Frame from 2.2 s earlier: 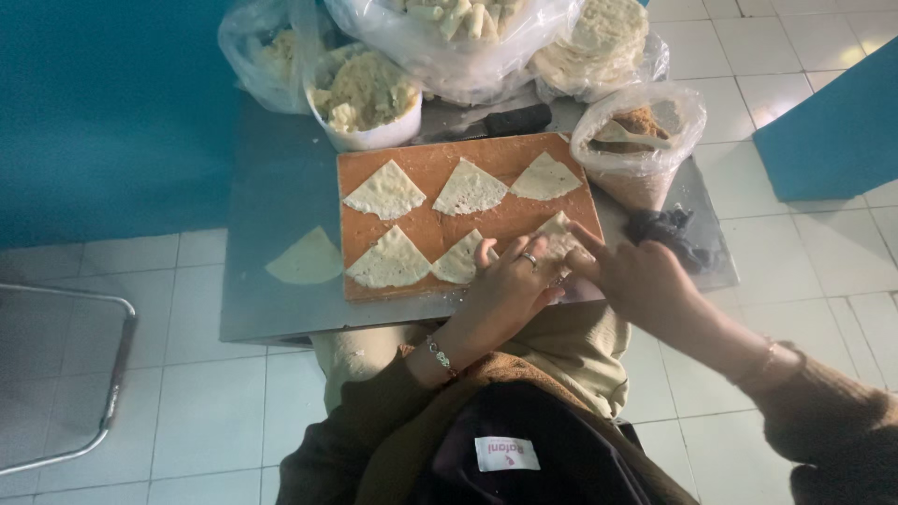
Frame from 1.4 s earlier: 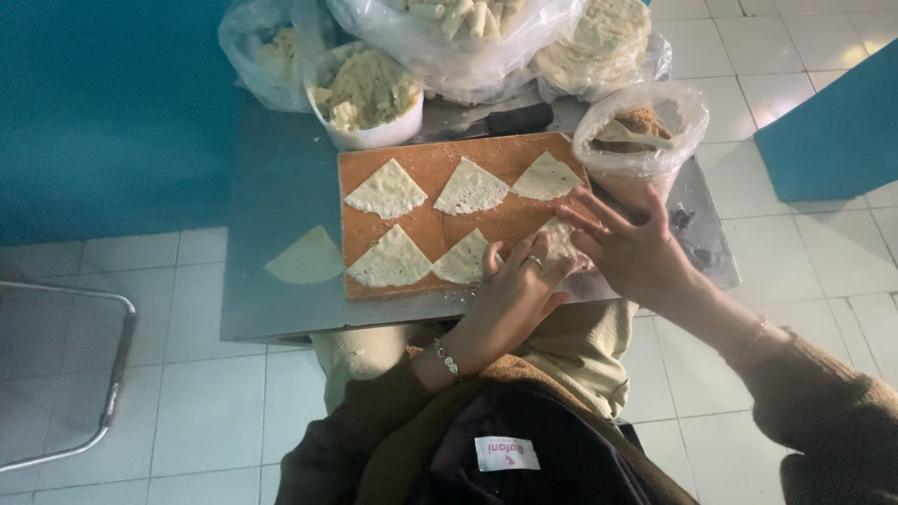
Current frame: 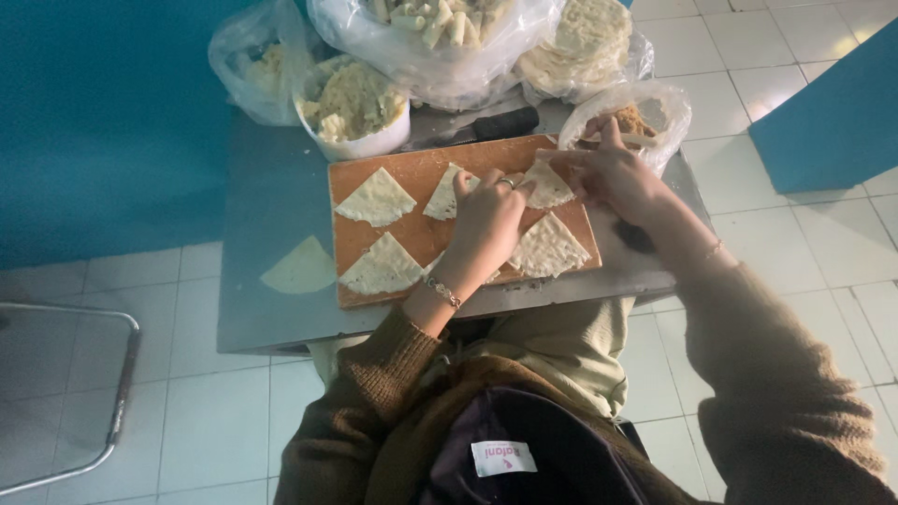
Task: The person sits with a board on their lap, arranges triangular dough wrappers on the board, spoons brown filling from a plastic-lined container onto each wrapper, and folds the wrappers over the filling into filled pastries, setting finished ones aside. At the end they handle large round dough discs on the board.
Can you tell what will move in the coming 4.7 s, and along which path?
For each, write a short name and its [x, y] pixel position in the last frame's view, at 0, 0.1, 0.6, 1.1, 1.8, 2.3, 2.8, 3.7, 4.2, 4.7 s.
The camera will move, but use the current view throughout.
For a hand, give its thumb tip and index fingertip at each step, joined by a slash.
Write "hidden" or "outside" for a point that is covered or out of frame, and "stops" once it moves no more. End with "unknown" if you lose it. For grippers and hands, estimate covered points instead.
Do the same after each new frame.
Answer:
left hand: [513, 206]/[532, 188] [516, 209]/[534, 189] [539, 210]/[540, 197] [543, 206]/[539, 172] [480, 285]/[475, 269] [478, 287]/[479, 267] [481, 283]/[482, 265] [504, 277]/[493, 266] [511, 279]/[500, 263] [501, 287]/[495, 268]
right hand: [579, 165]/[552, 154] [579, 168]/[580, 140] [582, 185]/[553, 145] [579, 200]/[549, 160] [526, 269]/[506, 235] [517, 275]/[494, 248] [523, 272]/[499, 256] [445, 159]/[416, 135] [366, 121]/[362, 81] [356, 115]/[368, 71]

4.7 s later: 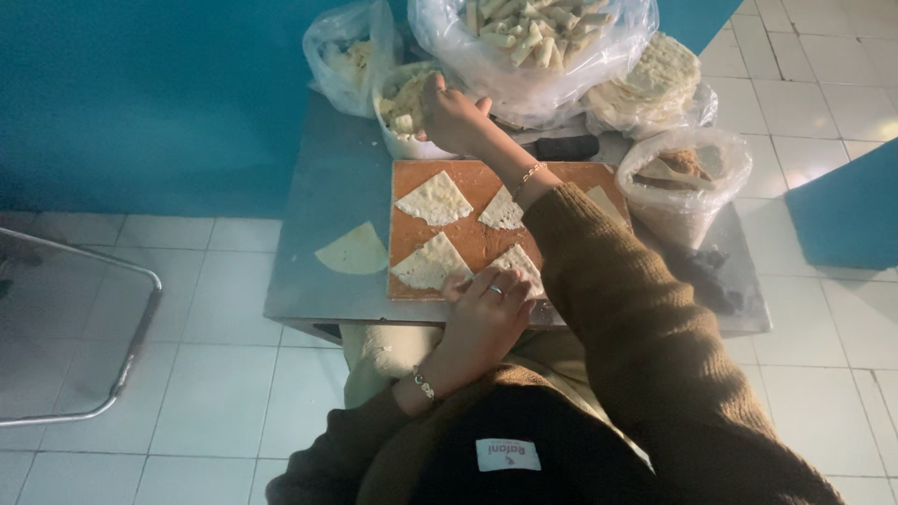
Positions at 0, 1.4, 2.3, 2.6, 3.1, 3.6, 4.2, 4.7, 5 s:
left hand: [529, 304]/[526, 285] [454, 293]/[455, 266] [454, 301]/[455, 271] [458, 303]/[456, 267] [512, 310]/[525, 277] [517, 316]/[521, 275] [513, 319]/[521, 280] [371, 239]/[356, 222] [354, 241]/[347, 238]
right hand: [414, 119]/[431, 79] [472, 271]/[452, 247] [471, 275]/[452, 254] [505, 246]/[476, 224] [532, 303]/[528, 257] [548, 292]/[515, 257] [482, 159]/[480, 121] [469, 155]/[467, 112] [470, 162]/[488, 78]

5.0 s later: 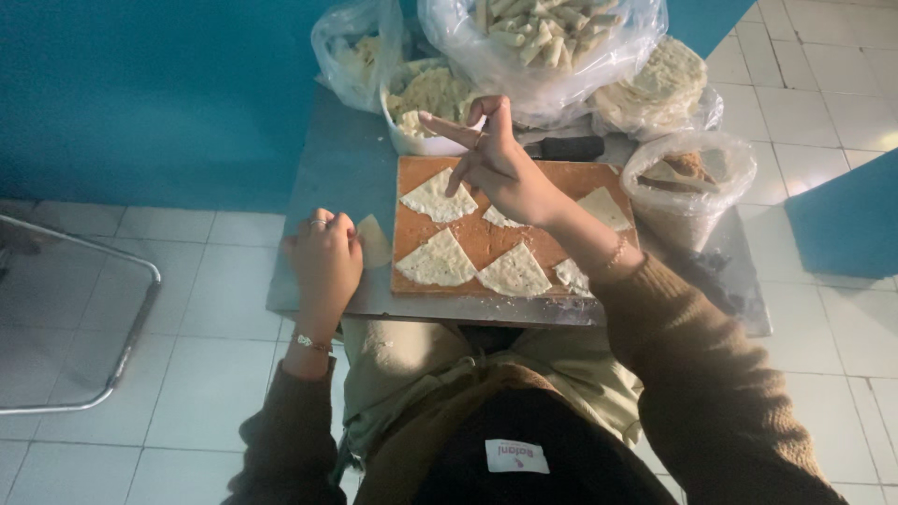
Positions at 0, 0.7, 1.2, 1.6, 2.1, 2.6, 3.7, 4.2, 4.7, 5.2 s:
triangular dough wrapper: [369, 243] [388, 251] [396, 229] stops
left hand: [355, 237]/[349, 234] [396, 224]/[402, 206] [403, 214]/[399, 192] [396, 244]/[399, 221] [398, 242]/[401, 221] [400, 244]/[403, 219] [399, 244]/[399, 218] [395, 240]/[401, 219] [390, 228]/[393, 206] [357, 249]/[357, 230]
right hand: [475, 161]/[495, 77] [499, 186]/[499, 137] [464, 233]/[425, 207] [448, 248]/[402, 215] [463, 246]/[436, 206] [448, 267]/[414, 249] [445, 235]/[420, 208] [491, 171]/[477, 136] [466, 173]/[443, 128] [460, 191]/[435, 165]

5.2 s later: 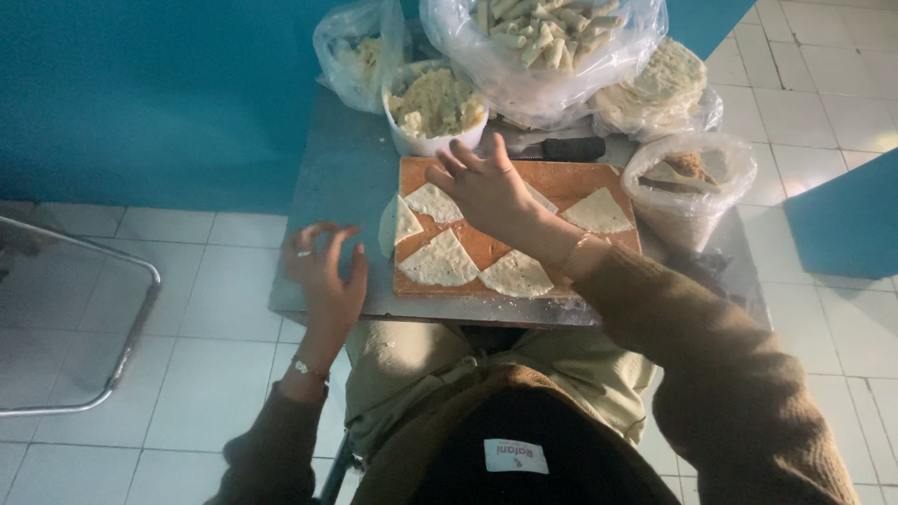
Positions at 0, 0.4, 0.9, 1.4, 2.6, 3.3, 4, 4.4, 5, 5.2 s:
dark cloth: [709, 274] [709, 274] [709, 274] [709, 274] [709, 274] [709, 274] [736, 241] [731, 261] stops
left hand: [358, 250]/[358, 231] [356, 259]/[356, 240] [359, 258]/[357, 243] [359, 258]/[357, 240] [357, 257]/[356, 239] [347, 257]/[343, 240] stops
right hand: [460, 192]/[435, 166] [485, 138]/[496, 119] [447, 179]/[431, 131] [469, 151]/[475, 129] [531, 196]/[535, 163] [726, 281]/[748, 255] [695, 248]/[728, 212] [726, 229]/[757, 190] [719, 165]/[731, 174] [704, 140]/[713, 152]

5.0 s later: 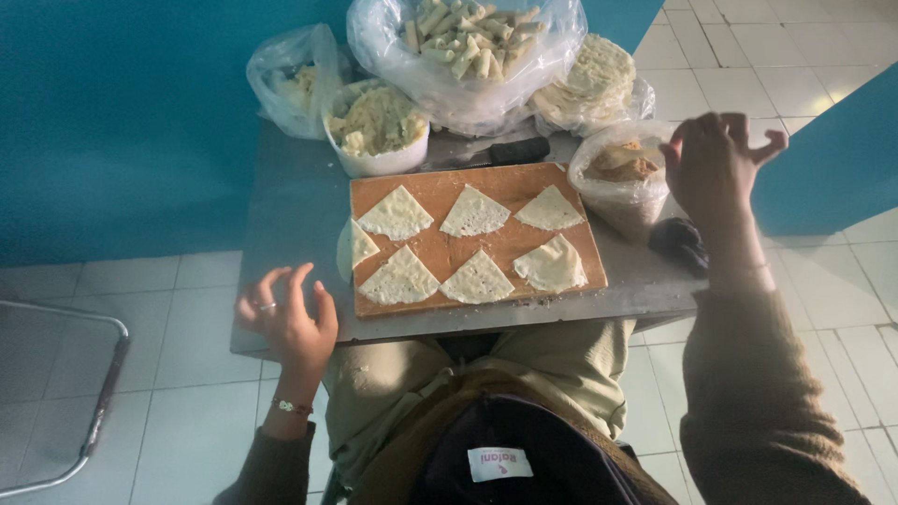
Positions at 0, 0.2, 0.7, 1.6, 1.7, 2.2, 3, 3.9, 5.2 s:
pale plastic spoon: [631, 163] [630, 158] [627, 170] [609, 191] [559, 230] [509, 266] [510, 264] [625, 234] [616, 237]
left hand: [315, 286]/[308, 268] [315, 287]/[307, 269] [316, 287]/[308, 269] [329, 288]/[323, 269] [363, 297]/[365, 275] [453, 309]/[470, 277] [456, 313]/[474, 281] [569, 296]/[575, 286] [580, 313]/[573, 266]
right hand: [665, 148]/[677, 155] [648, 126]/[658, 136] [656, 164]/[659, 163] [661, 191]/[656, 181] [611, 208]/[606, 208] [543, 254]/[544, 250] [549, 253]/[548, 249] [675, 243]/[670, 244] [668, 243]/[662, 247]

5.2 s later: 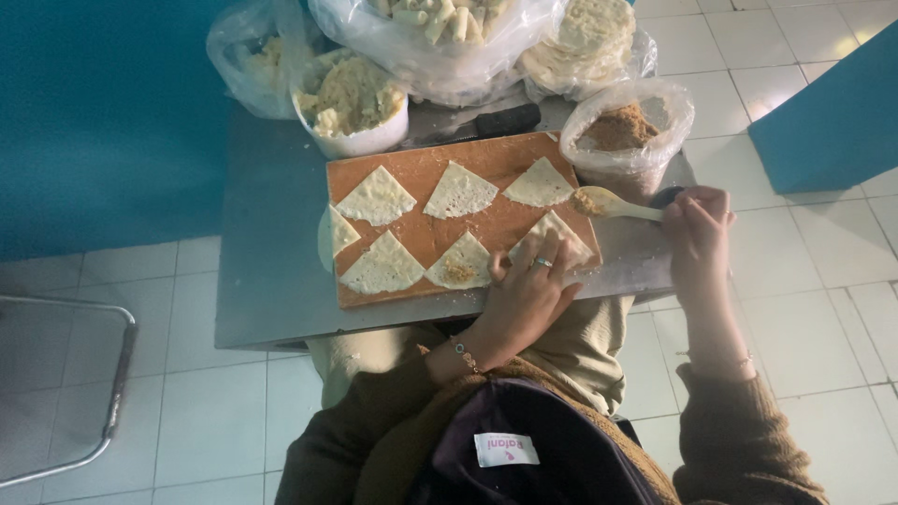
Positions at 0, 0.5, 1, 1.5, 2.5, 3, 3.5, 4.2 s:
pale plastic spoon: [616, 206] [582, 234] [580, 240] [588, 236] [567, 176] [566, 175] [562, 167] [468, 186]
left hand: [579, 287]/[571, 239] [537, 274]/[543, 237] [537, 284]/[547, 248] [520, 267]/[528, 233] [507, 216]/[527, 187] [507, 216]/[528, 191] [485, 209]/[507, 185] [357, 237]/[359, 223]
right hand: [672, 210]/[666, 214] [627, 237]/[626, 233] [630, 243]/[629, 238] [637, 234]/[635, 230] [614, 173]/[614, 175] [611, 171]/[612, 170] [613, 166]/[613, 166] [515, 172]/[520, 173]

